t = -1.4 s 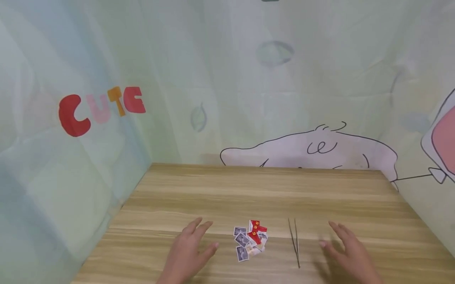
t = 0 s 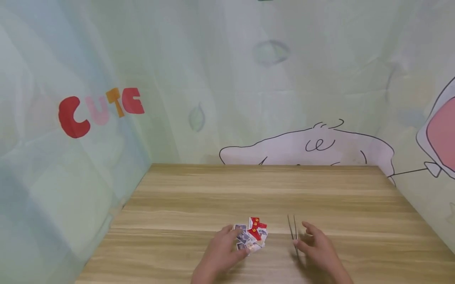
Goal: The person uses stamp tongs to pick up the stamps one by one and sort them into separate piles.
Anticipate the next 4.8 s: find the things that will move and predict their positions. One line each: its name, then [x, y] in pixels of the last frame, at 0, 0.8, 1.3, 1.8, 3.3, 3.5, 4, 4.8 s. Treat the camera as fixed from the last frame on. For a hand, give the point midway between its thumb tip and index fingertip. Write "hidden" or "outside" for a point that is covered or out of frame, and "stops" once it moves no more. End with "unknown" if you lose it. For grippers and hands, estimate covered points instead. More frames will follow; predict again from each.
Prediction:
metal stamp tongs: [294, 239] [294, 239] [293, 237] [292, 236] [290, 238] [287, 240] [283, 239] [278, 241]
left hand: [237, 238] [244, 244] [246, 246] [244, 249] [238, 251] stops
right hand: [288, 229] [284, 232] [283, 233] [283, 236] [285, 241] [281, 242] [278, 241] [272, 242]

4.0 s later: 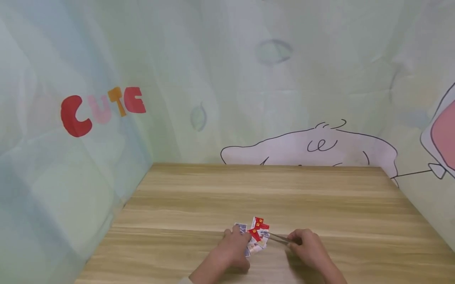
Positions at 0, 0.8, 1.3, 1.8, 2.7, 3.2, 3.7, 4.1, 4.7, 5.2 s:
metal stamp tongs: [284, 240] [279, 241] [277, 243] [282, 243] [290, 232] [285, 224] [274, 215] [268, 211] [257, 205] [252, 203]
red and white stamp: [255, 235] [255, 235] [255, 236] [258, 233] [268, 221] [263, 213] [254, 205] [249, 202] [238, 197] [236, 195]
left hand: [239, 251] [240, 250] [240, 251] [238, 249] [229, 247] stops
right hand: [279, 241] [273, 242] [271, 245] [275, 245] [284, 233] [278, 225] [268, 218] [262, 213] [251, 206] [246, 205]

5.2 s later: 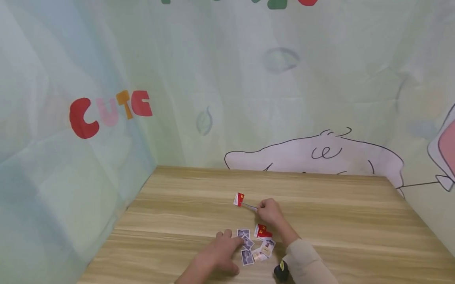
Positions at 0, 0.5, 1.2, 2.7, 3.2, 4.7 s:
metal stamp tongs: [255, 209] [254, 209] [257, 212] [264, 230] [271, 239] [269, 243]
right hand: [249, 210] [248, 210] [253, 215] [261, 233] [267, 241] [266, 245]

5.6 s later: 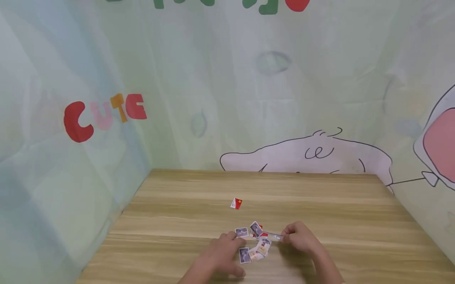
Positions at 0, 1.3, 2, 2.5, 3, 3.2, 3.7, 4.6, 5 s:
metal stamp tongs: [278, 236] [284, 219] [283, 213] [282, 212] [280, 211] [280, 209] [281, 208] [282, 215] [281, 218]
purple stamp with white border: [256, 229] [266, 209] [266, 203] stops
left hand: [237, 256] [230, 245] stops
right hand: [273, 238] [279, 221] [278, 214] [276, 213] [275, 213] [274, 212] [275, 211] [279, 217] [277, 220]

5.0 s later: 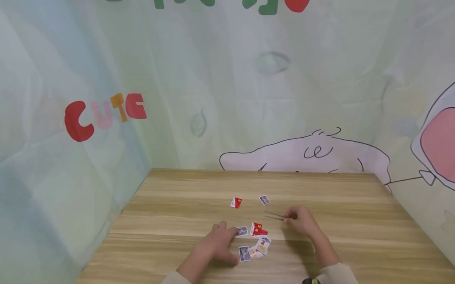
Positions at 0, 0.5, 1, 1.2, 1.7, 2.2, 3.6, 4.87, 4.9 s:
metal stamp tongs: [280, 217] [277, 221] [271, 227] [268, 229] [263, 229] [262, 230] [281, 224] [286, 213] [286, 213]
purple stamp with white border: [242, 231] [242, 231] [242, 231] [242, 231] [242, 231] [242, 231] [260, 220] [268, 204] [268, 204]
left hand: [229, 245] [229, 245] [229, 245] [229, 245] [229, 245] [229, 244] [240, 243] [247, 243] [247, 243]
right hand: [277, 218] [272, 221] [265, 227] [262, 228] [258, 228] [258, 228] [274, 224] [281, 213] [281, 213]

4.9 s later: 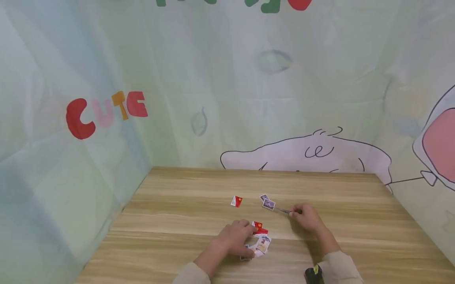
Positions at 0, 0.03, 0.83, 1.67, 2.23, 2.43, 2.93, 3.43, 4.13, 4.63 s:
metal stamp tongs: [287, 212] [287, 212] [286, 209] [284, 207] [290, 208] [291, 208] [288, 219] [284, 228] [280, 231] [279, 232]
right hand: [281, 213] [281, 212] [281, 210] [278, 210] [285, 210] [286, 211] [282, 220] [279, 228] [274, 231] [274, 231]

